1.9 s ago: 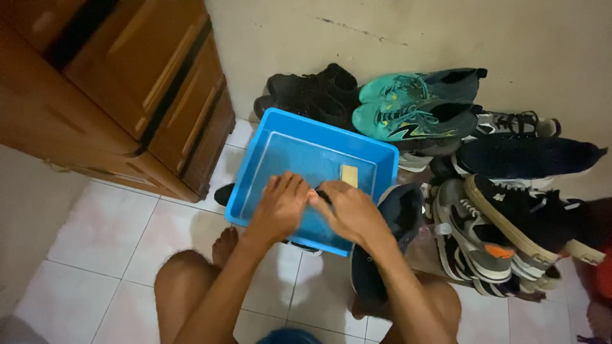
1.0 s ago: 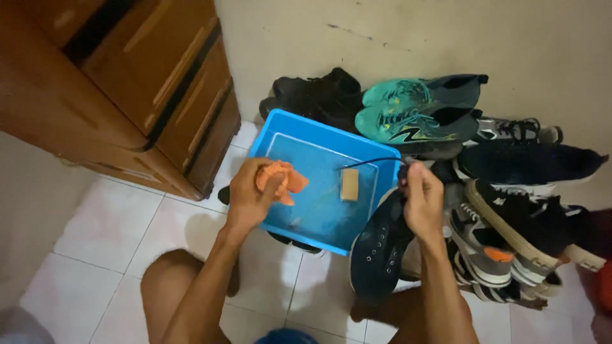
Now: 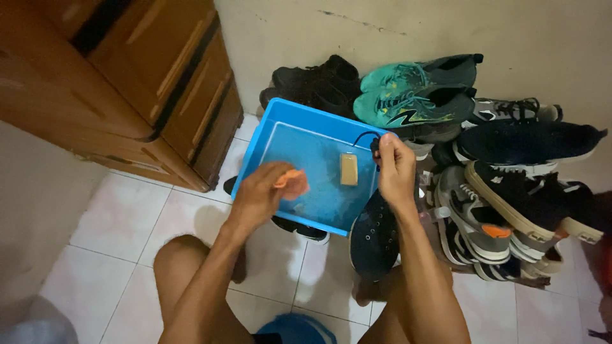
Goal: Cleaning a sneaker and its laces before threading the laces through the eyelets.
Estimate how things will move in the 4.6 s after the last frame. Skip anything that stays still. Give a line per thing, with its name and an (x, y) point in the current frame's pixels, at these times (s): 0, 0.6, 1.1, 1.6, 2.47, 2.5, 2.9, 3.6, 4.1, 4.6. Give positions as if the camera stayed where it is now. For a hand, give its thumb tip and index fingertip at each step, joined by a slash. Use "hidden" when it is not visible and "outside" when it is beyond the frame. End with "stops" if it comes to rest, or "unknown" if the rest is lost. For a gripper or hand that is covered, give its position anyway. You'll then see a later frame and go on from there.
orange cloth: (292, 183) (299, 180) (295, 212) (296, 215) (297, 226) (299, 227) (304, 232) (298, 229) stops
black shoelace: (375, 144) (376, 147) (354, 157) (349, 164) (337, 196) (334, 197) (329, 232) (364, 267) (363, 336) (384, 317)
left hand: (285, 185)/(294, 168) (297, 178)/(302, 164) (291, 244)/(299, 220) (301, 231)/(299, 210) (293, 221)/(297, 212) (294, 219)/(301, 214) (302, 200)/(306, 197) (367, 283)/(336, 259) (341, 296)/(305, 293) (375, 300)/(351, 301)
right hand: (385, 134)/(375, 161) (388, 135)/(376, 163) (360, 145)/(356, 171) (359, 150)/(354, 178) (343, 186)/(340, 205) (341, 191)/(338, 208) (339, 245)/(334, 246) (386, 275)/(386, 279) (438, 284)/(431, 285) (380, 330)/(378, 296)

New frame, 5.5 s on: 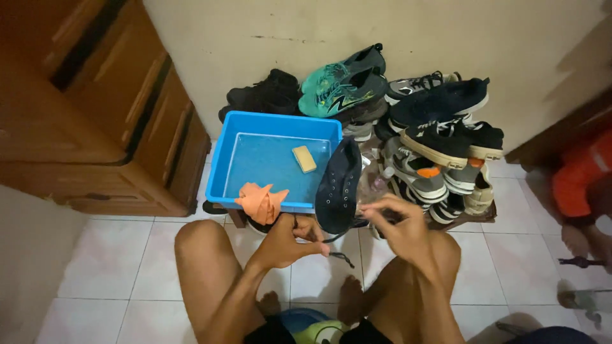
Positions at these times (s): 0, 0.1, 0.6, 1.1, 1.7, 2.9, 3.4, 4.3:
black shoelace: (338, 237) (338, 235) (345, 218) (350, 241) (341, 212) (319, 208) stops
left hand: (329, 253)/(291, 244) (327, 254)/(291, 237) (338, 227)/(307, 219) (326, 201)/(316, 221) (329, 210)/(328, 187) (322, 208)/(323, 211) stops
right hand: (362, 215)/(360, 210) (369, 208)/(367, 205) (361, 207)/(359, 203) (368, 215)/(359, 231) (336, 224)/(337, 210) (339, 207)/(341, 206) (338, 206)/(336, 204) (335, 207)/(335, 202)

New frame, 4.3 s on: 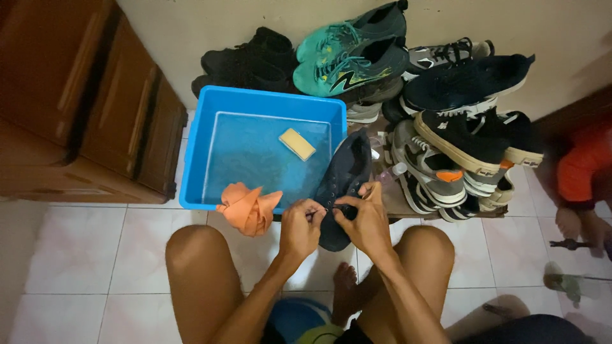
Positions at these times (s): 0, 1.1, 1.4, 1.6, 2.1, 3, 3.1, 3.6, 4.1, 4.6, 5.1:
black shoelace: (319, 214) (320, 216) (319, 214) (325, 209) (330, 209) (335, 206) (336, 206) (326, 212) (337, 205) (347, 198) (349, 206)
left hand: (323, 214)/(323, 215) (330, 213)/(324, 217) (330, 215)/(326, 210) (331, 218)/(332, 198) (331, 219)/(339, 198) (335, 216)/(336, 202) (334, 216)/(336, 202) (324, 213)/(324, 218) (336, 220)/(340, 195) (342, 218)/(343, 193) (339, 205)/(329, 214)
right hand: (336, 213)/(337, 206) (334, 210)/(336, 210) (333, 209)/(336, 208) (338, 208)/(341, 206) (340, 206)/(346, 206) (345, 204)/(350, 209) (343, 204)/(346, 209) (338, 211)/(338, 208) (347, 206)/(349, 206) (350, 199)/(349, 198) (358, 213)/(352, 208)

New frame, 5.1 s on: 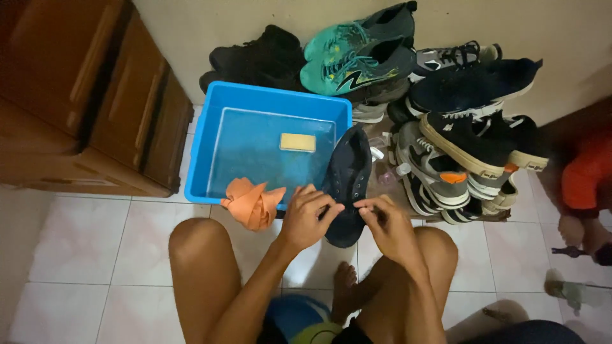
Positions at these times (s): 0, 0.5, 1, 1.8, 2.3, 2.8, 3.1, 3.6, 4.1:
black shoelace: (353, 205) (368, 229) (369, 222) (358, 217) (351, 211) (345, 210) (353, 207) (349, 206) (325, 210)
left hand: (343, 204)/(333, 212) (343, 210)/(346, 210) (344, 214)/(348, 212) (343, 212)/(345, 216) (344, 212)/(344, 212) (342, 207)/(339, 208) (343, 207)/(350, 203) (345, 203)/(340, 200) (319, 183)/(317, 184)
right hand: (362, 213)/(356, 208) (367, 220)/(368, 221) (362, 226)/(363, 225) (357, 223)/(360, 214) (349, 226)/(349, 198) (349, 221)/(355, 206) (351, 223)/(357, 208) (347, 218)/(358, 207) (343, 221)/(354, 207)

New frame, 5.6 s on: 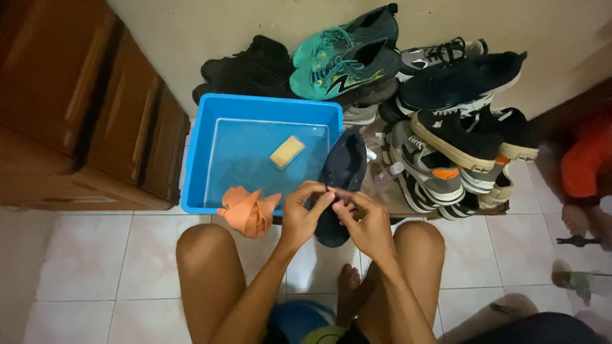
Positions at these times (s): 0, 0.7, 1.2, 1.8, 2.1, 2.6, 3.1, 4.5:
black shoelace: (331, 192) (336, 190) (333, 191) (329, 193) (333, 199) (338, 191) (384, 163) (329, 227)
navy canvas sneaker: (341, 180) (341, 180) (341, 180) (341, 180) (341, 180) (342, 181) (339, 183) (334, 190)
left hand: (332, 197)/(330, 194) (333, 197)/(334, 190) (334, 198)/(334, 191) (327, 196)/(327, 194) (333, 202)/(333, 196) (339, 229)/(337, 188) (339, 229)/(341, 188) (307, 239)/(299, 223)
right hand: (335, 206)/(332, 194) (338, 201)/(347, 184) (335, 202)/(338, 198) (336, 204)/(334, 199) (331, 211)/(329, 207) (338, 190)/(339, 188) (380, 162)/(372, 168) (341, 230)/(339, 232)

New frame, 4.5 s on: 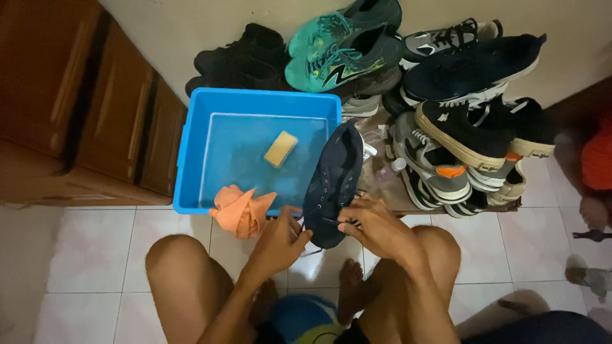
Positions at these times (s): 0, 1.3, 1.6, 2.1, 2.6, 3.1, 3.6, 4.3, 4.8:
black shoelace: (328, 222) (330, 201) (331, 199) (337, 194) (382, 147) (368, 184) (354, 188) (372, 159) (349, 182)
left hand: (306, 233)/(298, 216) (329, 223)/(322, 208) (334, 229)/(320, 206) (342, 224)/(332, 205) (339, 225)/(327, 199) (339, 226)/(323, 195) (337, 223)/(322, 195) (339, 225)/(327, 194) (339, 220)/(322, 193)
right hand: (340, 225)/(339, 227) (345, 205)/(339, 187) (343, 200)/(341, 197) (343, 188)/(348, 188) (372, 145)/(376, 146) (352, 181)/(365, 186) (344, 186)/(347, 204) (380, 152)/(375, 175) (351, 168)/(348, 195)

